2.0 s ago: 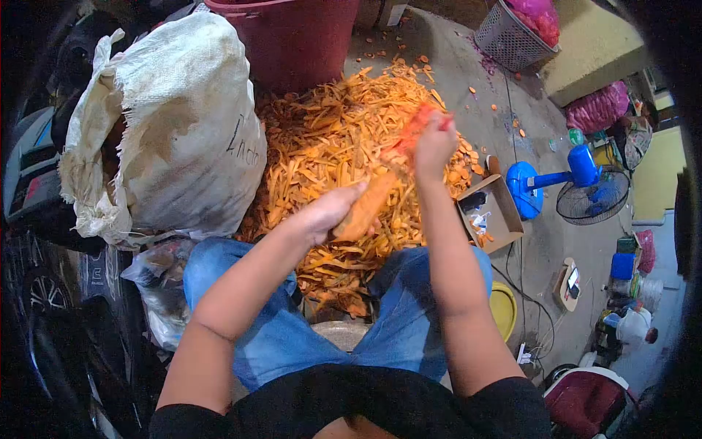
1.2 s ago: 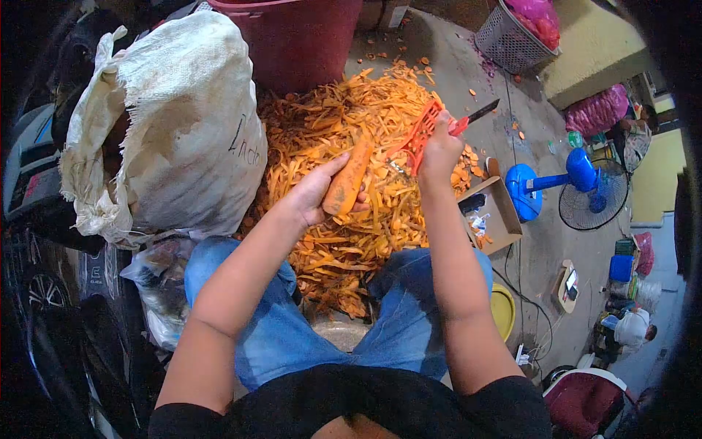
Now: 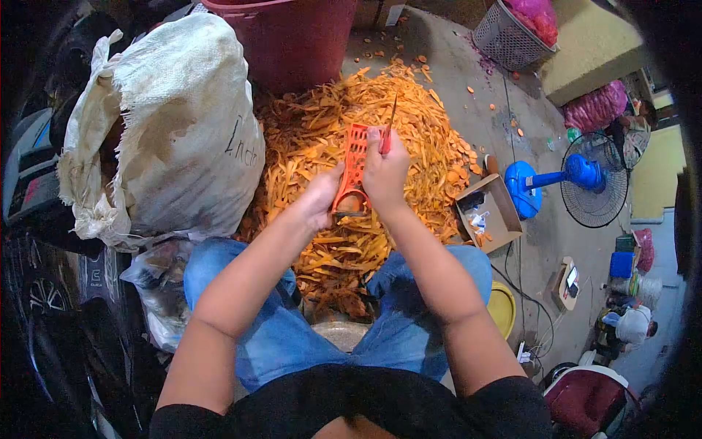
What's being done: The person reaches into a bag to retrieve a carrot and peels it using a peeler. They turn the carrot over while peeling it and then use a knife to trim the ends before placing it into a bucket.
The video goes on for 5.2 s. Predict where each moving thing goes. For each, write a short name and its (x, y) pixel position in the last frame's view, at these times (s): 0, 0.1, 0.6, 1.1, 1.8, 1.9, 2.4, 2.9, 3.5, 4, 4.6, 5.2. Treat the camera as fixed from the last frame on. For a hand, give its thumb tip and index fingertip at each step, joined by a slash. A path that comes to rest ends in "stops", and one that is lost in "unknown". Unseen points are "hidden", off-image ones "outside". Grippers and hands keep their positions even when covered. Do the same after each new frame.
orange plastic peeler: (353, 169) (368, 154) (355, 166) (354, 163) (356, 164) (390, 141) (364, 158) (359, 163) (363, 160) (355, 166) (365, 158) (353, 166)
red-handled knife: (391, 126) (404, 128) (390, 128) (403, 120) (397, 122) (430, 120) (410, 121) (400, 122) (404, 119) (398, 123) (407, 122) (400, 123)
slender carrot: (349, 200) (353, 200) (350, 200) (344, 193) (350, 197) (364, 198) (352, 198) (352, 200) (350, 200) (349, 200) (351, 200) (343, 192)
left hand: (341, 160)/(361, 166) (350, 166)/(369, 176) (342, 161)/(365, 169) (349, 160)/(367, 165) (344, 160)/(366, 168) (356, 172)/(374, 184) (348, 163)/(368, 174) (347, 161)/(370, 175) (345, 163)/(369, 179) (343, 160)/(362, 171) (345, 165)/(367, 178) (344, 154)/(365, 161)
right hand: (373, 130)/(371, 145) (397, 120)/(392, 132) (375, 127)/(376, 141) (385, 123)/(379, 131) (380, 126)/(374, 137) (420, 111)/(416, 120) (393, 123)/(386, 131) (380, 126)/(377, 136) (389, 119)/(384, 128) (378, 128)/(375, 141) (390, 124)/(385, 130) (378, 129)/(371, 138)

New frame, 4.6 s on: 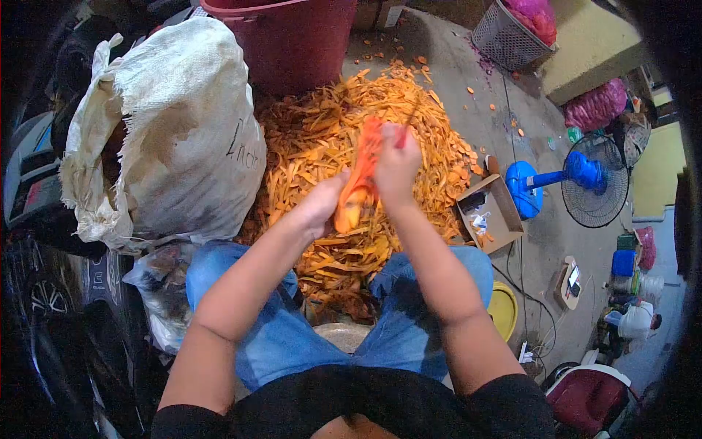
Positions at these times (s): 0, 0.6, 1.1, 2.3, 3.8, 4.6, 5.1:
orange plastic peeler: (365, 160) (353, 168) (382, 147) (367, 195) (379, 146) (410, 144) (454, 169)
red-handled knife: (407, 124) (399, 125) (426, 119) (358, 155) (420, 123) (461, 119) (506, 159)
slender carrot: (352, 202) (344, 194) (357, 204) (330, 156) (364, 176) (349, 167) (327, 216)
left hand: (346, 167)/(368, 180) (344, 156)/(365, 163) (351, 167)/(374, 183) (338, 170)/(334, 146) (353, 177)/(358, 160) (360, 185)/(349, 175) (329, 230)/(304, 218)
right hand: (390, 127)/(385, 132) (377, 131)/(371, 140) (409, 117)/(403, 124) (364, 165)/(375, 169) (396, 122)/(385, 131) (435, 115)/(427, 121) (484, 151)/(473, 144)

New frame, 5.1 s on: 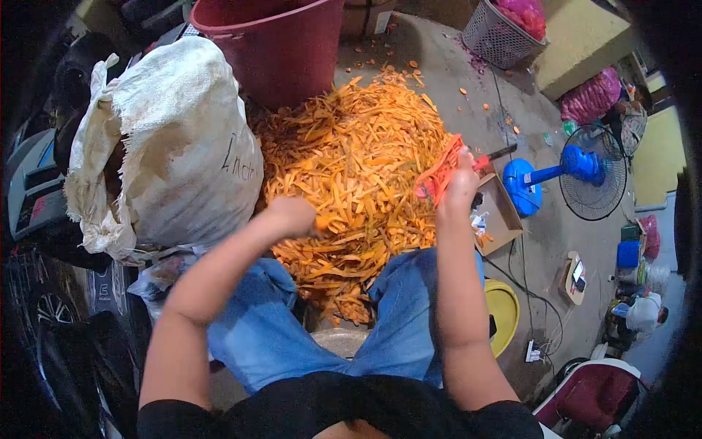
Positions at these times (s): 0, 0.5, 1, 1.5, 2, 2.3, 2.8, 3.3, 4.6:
orange plastic peeler: (440, 170) (436, 170) (428, 171) (427, 170) (429, 172) (429, 169) (407, 183) (366, 213) (382, 166)
red-handled knife: (491, 157) (481, 149) (470, 146) (470, 144) (472, 145) (472, 146) (431, 152) (350, 183) (420, 128)
slender carrot: (319, 223) outside hidden hidden hidden hidden hidden hidden hidden
large thick carrot: hidden hidden hidden hidden (108, 145) (66, 157) (306, 190) (322, 196) (332, 196)
left hand: (321, 236)/(298, 226) (127, 102)/(121, 112) (156, 167)/(153, 157) (165, 161)/(158, 145) (124, 146)/(123, 145) (47, 167)/(47, 150) (277, 161)/(318, 161) (304, 173)/(331, 178) (323, 169)/(343, 176)
right hand: (469, 150)/(458, 144) (455, 146)/(443, 143) (445, 144)/(437, 146) (442, 143)/(435, 150) (443, 145)/(435, 149) (446, 145)/(434, 142) (415, 151)/(412, 156) (366, 190)/(376, 189) (396, 132)/(387, 142)

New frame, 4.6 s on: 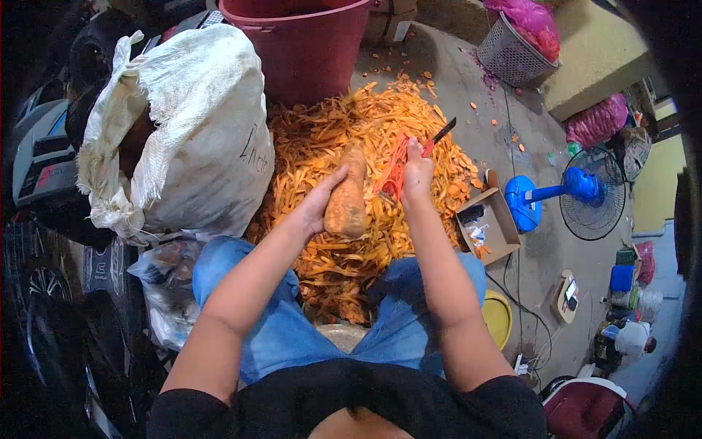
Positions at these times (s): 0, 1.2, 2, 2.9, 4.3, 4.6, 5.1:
orange plastic peeler: (396, 170) (362, 192) (357, 192) (412, 156) (432, 153) (350, 191) (372, 173)
red-handled knife: (435, 138) (393, 151) (386, 157) (439, 142) (461, 147) (376, 153) (408, 149)
large thick carrot: (348, 193) (350, 197) (347, 204) (368, 231) (371, 234) (346, 215) (353, 205)
left hand: (342, 167)/(360, 176) (344, 175)/(366, 180) (337, 175)/(360, 179) (369, 204)/(381, 220) (369, 202)/(381, 219) (344, 174)/(365, 186) (347, 178)/(366, 189)
right hand: (413, 140)/(403, 147) (379, 153)/(376, 167) (375, 158)/(372, 163) (433, 135)/(431, 142) (456, 140)/(450, 146) (373, 153)/(374, 159) (396, 144)/(392, 153)

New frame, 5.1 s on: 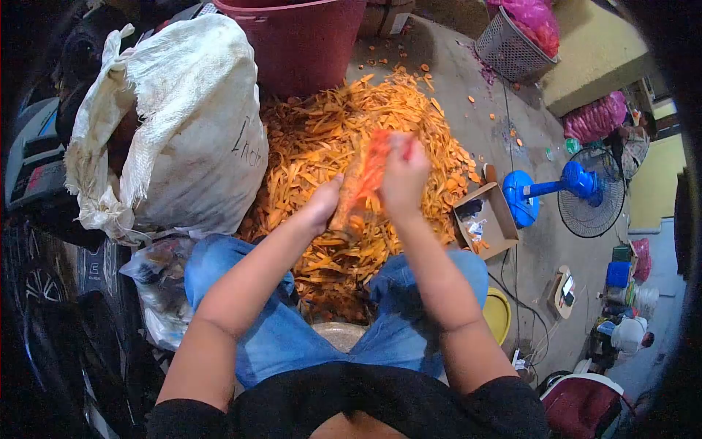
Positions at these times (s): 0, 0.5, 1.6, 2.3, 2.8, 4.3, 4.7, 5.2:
orange plastic peeler: (371, 168) (426, 136) (385, 170) (357, 170) (431, 141) (378, 155) (416, 144) (374, 156)
red-handled knife: (409, 143) (470, 115) (406, 132) (383, 137) (464, 135) (409, 131) (445, 136) (414, 119)
large thick carrot: (351, 201) (353, 204) (334, 180) (351, 203) (366, 224) (359, 214) (370, 241) (340, 188)
left hand: (344, 173)/(364, 184) (350, 181)/(363, 197) (321, 154)/(342, 165) (340, 172)/(361, 178) (360, 196)/(374, 204) (353, 175)/(374, 196) (378, 204)/(389, 232) (329, 163)/(350, 173)
right hand: (397, 137)/(393, 147) (450, 117)/(444, 124) (390, 136)/(387, 146) (373, 136)/(374, 145) (453, 128)/(446, 140) (400, 127)/(396, 140) (438, 127)/(432, 139) (396, 121)/(390, 136)

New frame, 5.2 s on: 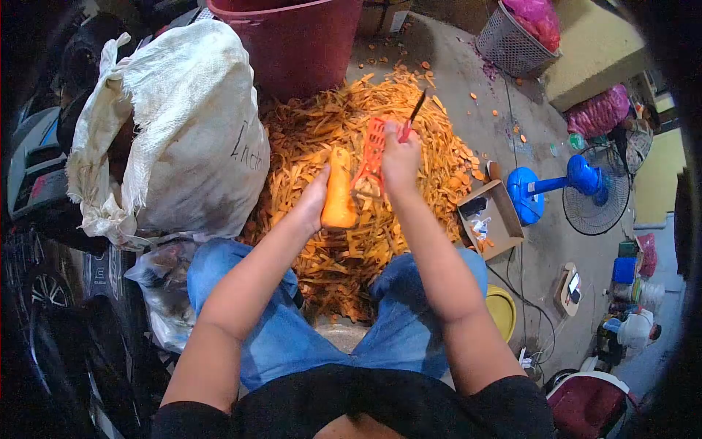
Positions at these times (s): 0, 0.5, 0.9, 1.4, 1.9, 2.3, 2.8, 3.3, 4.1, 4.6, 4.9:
orange plastic peeler: (372, 157) (360, 169) (406, 149) (391, 148) (376, 155) (353, 176) (409, 143) (365, 166) (364, 194) (374, 188) (372, 206)
red-handled knife: (411, 119) (390, 138) (436, 134) (429, 114) (418, 117) (395, 128) (439, 132) (363, 131) (343, 166) (358, 155) (344, 177)
large thick carrot: (339, 190) (345, 199) (377, 250) (343, 197) (336, 186) (335, 187) (362, 222) (322, 175) (324, 179) (319, 180) (327, 182)
left hand: (327, 166)/(348, 175) (335, 170)/(359, 181) (382, 214)/(396, 231) (336, 166)/(356, 177) (324, 157)/(346, 169) (327, 160)/(352, 163) (361, 185)/(376, 209) (313, 149)/(336, 158) (336, 179)/(342, 167) (331, 178)/(336, 172) (341, 187)/(343, 172)
right hand: (393, 121)/(388, 136) (380, 135)/(376, 150) (427, 130)/(425, 138) (412, 118)/(407, 129) (397, 118)/(389, 134) (371, 133)/(361, 147) (428, 123)/(423, 134) (374, 135)/(379, 140) (365, 174)/(369, 169) (373, 165)/(382, 164) (362, 183)/(374, 180)

